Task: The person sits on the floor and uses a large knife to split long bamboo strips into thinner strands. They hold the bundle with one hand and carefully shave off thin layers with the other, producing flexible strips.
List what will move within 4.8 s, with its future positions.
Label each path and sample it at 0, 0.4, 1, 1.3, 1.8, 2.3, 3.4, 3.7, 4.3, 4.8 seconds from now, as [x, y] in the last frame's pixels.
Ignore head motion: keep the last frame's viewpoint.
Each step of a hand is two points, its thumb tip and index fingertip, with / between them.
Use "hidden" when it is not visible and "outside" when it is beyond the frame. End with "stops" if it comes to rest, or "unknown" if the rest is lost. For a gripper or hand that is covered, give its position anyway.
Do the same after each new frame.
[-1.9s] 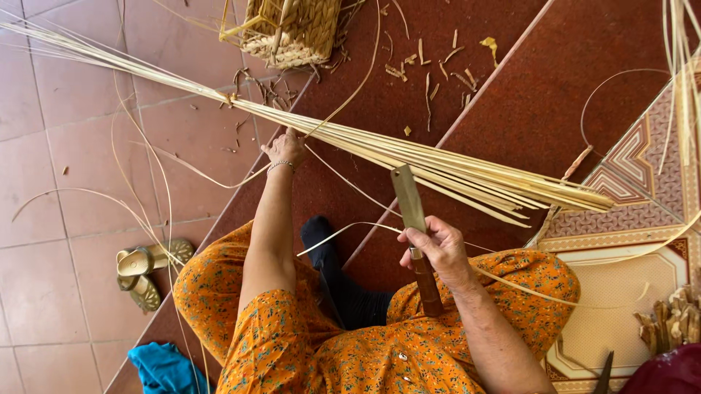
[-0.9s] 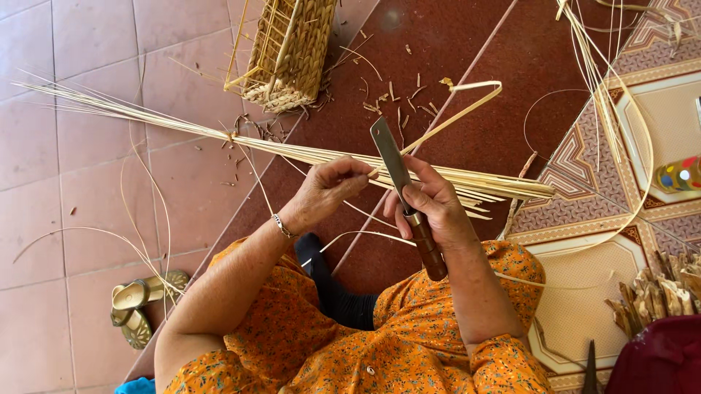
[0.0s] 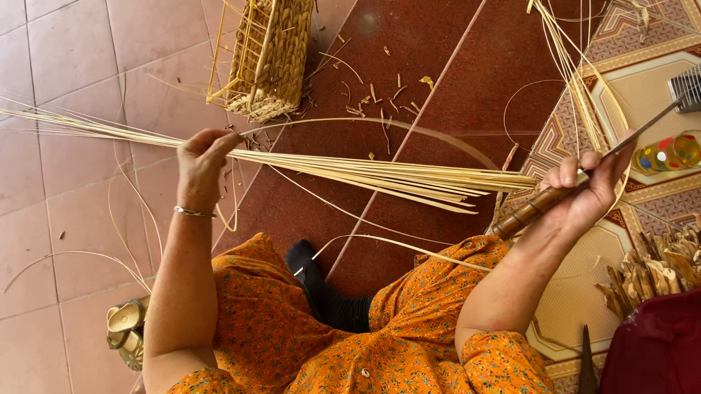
large knife with wooden handle: [586, 175] [619, 198] [397, 195] [408, 183] [393, 187] [382, 204] [429, 184] [467, 171] [410, 191] [387, 195]
long flexible bamboo strip: [329, 120] [207, 85] [346, 129] [340, 176] [372, 167] [370, 185] [343, 182] [332, 179] [342, 157] [357, 161]
left hand: [232, 137]/[236, 135] [153, 138]/[153, 140] [284, 180]/[289, 174] [279, 188]/[283, 182] [312, 315]/[321, 268] [351, 196]/[340, 179] [330, 189]/[325, 184] [314, 184]/[310, 180] [334, 167]/[333, 165] [343, 176]/[345, 175]
right hand: [620, 158]/[639, 138] [665, 188]/[687, 177] [398, 176]/[370, 142] [410, 166]/[392, 139] [389, 171]/[380, 173] [383, 189]/[368, 187] [433, 165]/[425, 159] [475, 150]/[466, 148] [413, 182]/[403, 143] [387, 182]/[382, 142]

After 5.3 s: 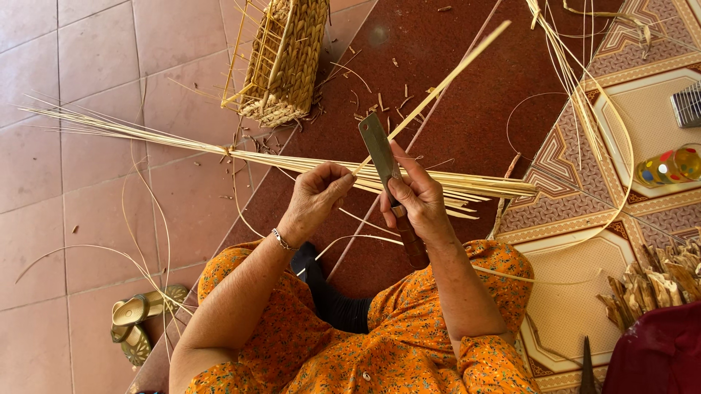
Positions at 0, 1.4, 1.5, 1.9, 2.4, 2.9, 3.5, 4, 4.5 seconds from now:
large knife with wooden handle: [393, 192] [574, 289] [545, 277] [420, 207] [402, 202] [419, 193] [489, 194] [572, 249] [581, 213]
long flexible bamboo strip: [364, 162] [399, 256] [411, 271] [316, 169] [293, 174] [293, 166] [303, 162] [306, 170] [302, 160]
thin curved bamboo strip: [476, 269] [435, 270] [434, 277] [343, 163] [301, 157] [298, 158] [322, 163] [338, 147] [319, 155]
long curved bamboo strip: [580, 243] [580, 243] [580, 243] [580, 243] [580, 243] [580, 243] [580, 243] [572, 254] [542, 229]
left hand: [350, 177]/[352, 179] [413, 266]/[412, 254] [415, 281]/[414, 274] [313, 177]/[315, 173] [282, 174]/[286, 175] [291, 167]/[297, 160] [304, 168]/[307, 181] [318, 178]/[320, 186] [314, 165]/[328, 177]
right hand: [393, 182]/[393, 146] [658, 277]/[634, 268] [613, 260]/[613, 225] [433, 205]/[415, 164] [406, 186]/[386, 165] [423, 176]/[411, 149] [478, 197]/[495, 164] [548, 248]/[572, 247] [553, 203]/[559, 206]

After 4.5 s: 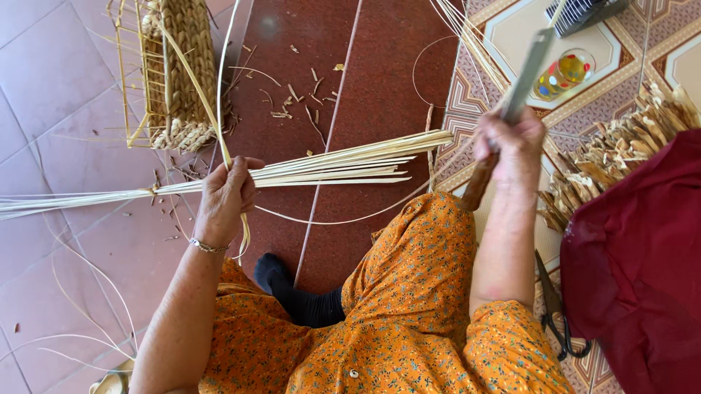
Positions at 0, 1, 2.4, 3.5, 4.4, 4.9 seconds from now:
large knife with wooden handle: [506, 120] [321, 183] [333, 159] [374, 124] [374, 115] [370, 111]
long flexible bamboo strip: [227, 159] [190, 131] [248, 156] [150, 189] [155, 387] outside
thin curved bamboo strip: [221, 137] [200, 117] [266, 140] [161, 207] outside outside
long curved bamboo strip: [471, 142] [260, 270] [269, 262] [241, 232] [170, 380] outside
left hand: [241, 159]/[261, 168] [202, 123]/[214, 115] [269, 148]/[273, 147] [96, 157]/[105, 173] unknown
right hand: [480, 120]/[486, 121] [311, 200]/[300, 183] [337, 147]/[312, 107] [367, 108]/[358, 100] [362, 103]/[362, 102] [356, 96]/[350, 92]

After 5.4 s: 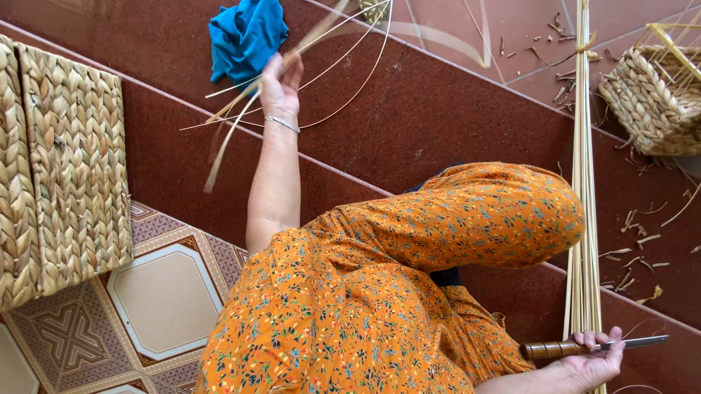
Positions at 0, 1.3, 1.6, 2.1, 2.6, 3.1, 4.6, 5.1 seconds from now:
large knife with wooden handle: [594, 347] [555, 383] outside outside outside outside hidden hidden
long flexible bamboo strip: [301, 49] outside stops
thin curved bamboo strip: [268, 79] [392, 3] stops
long curved bamboo strip: [318, 38] [453, 80] stops
long straight bamboo strip: hidden hidden hidden hidden [552, 254] [565, 254] [543, 326] outside
left hand: [275, 42]/[279, 38] [542, 117]/[548, 113] [554, 277]/[558, 274] [516, 308]/[530, 316] [534, 313]/[541, 321] [570, 324]/[578, 327] [531, 362]/[529, 345] outside
right hand: [638, 336]/[627, 323] [589, 388]/[595, 367] outside outside outside outside unknown

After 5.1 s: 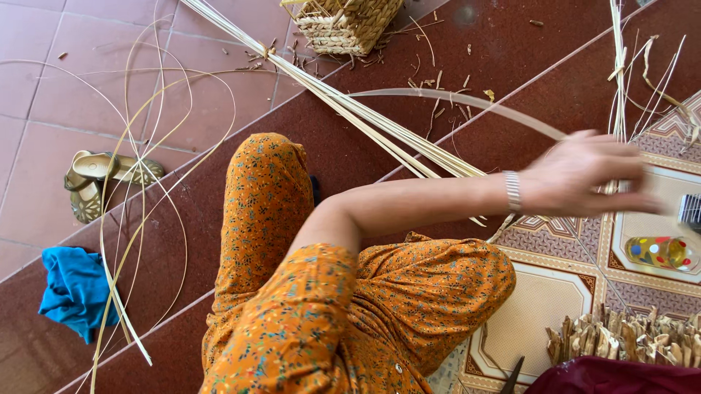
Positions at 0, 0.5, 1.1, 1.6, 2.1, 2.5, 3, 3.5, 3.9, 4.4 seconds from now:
large knife with wooden handle: hidden hidden [504, 226] [496, 161] [452, 171] [450, 155] [428, 170] [431, 175] stops
long straight bamboo strip: [471, 101] [414, 120] [364, 136] [295, 90] [296, 94] [260, 71] [264, 56] stops
left hand: [646, 218]/[618, 195] outside [417, 144]/[424, 118] [407, 97]/[401, 97] [416, 121]/[420, 119] [419, 116]/[418, 114] [416, 129]/[412, 125] [414, 138]/[408, 135] [412, 139]/[408, 138] [412, 143]/[405, 140]

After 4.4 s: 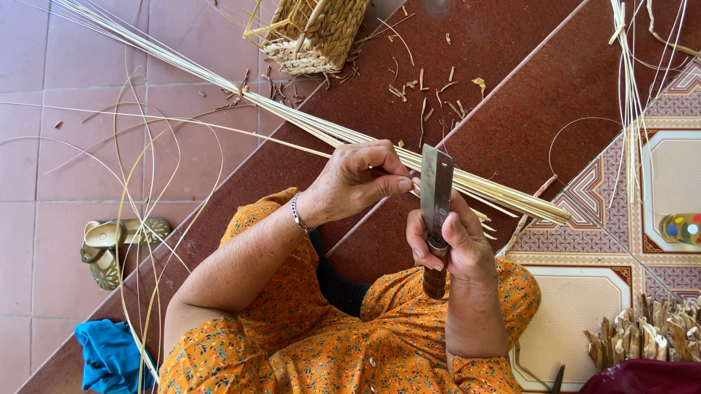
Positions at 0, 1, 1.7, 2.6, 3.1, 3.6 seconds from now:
long straight bamboo strip: [230, 127] [229, 127] [228, 126] [230, 144] [228, 137] [228, 148]

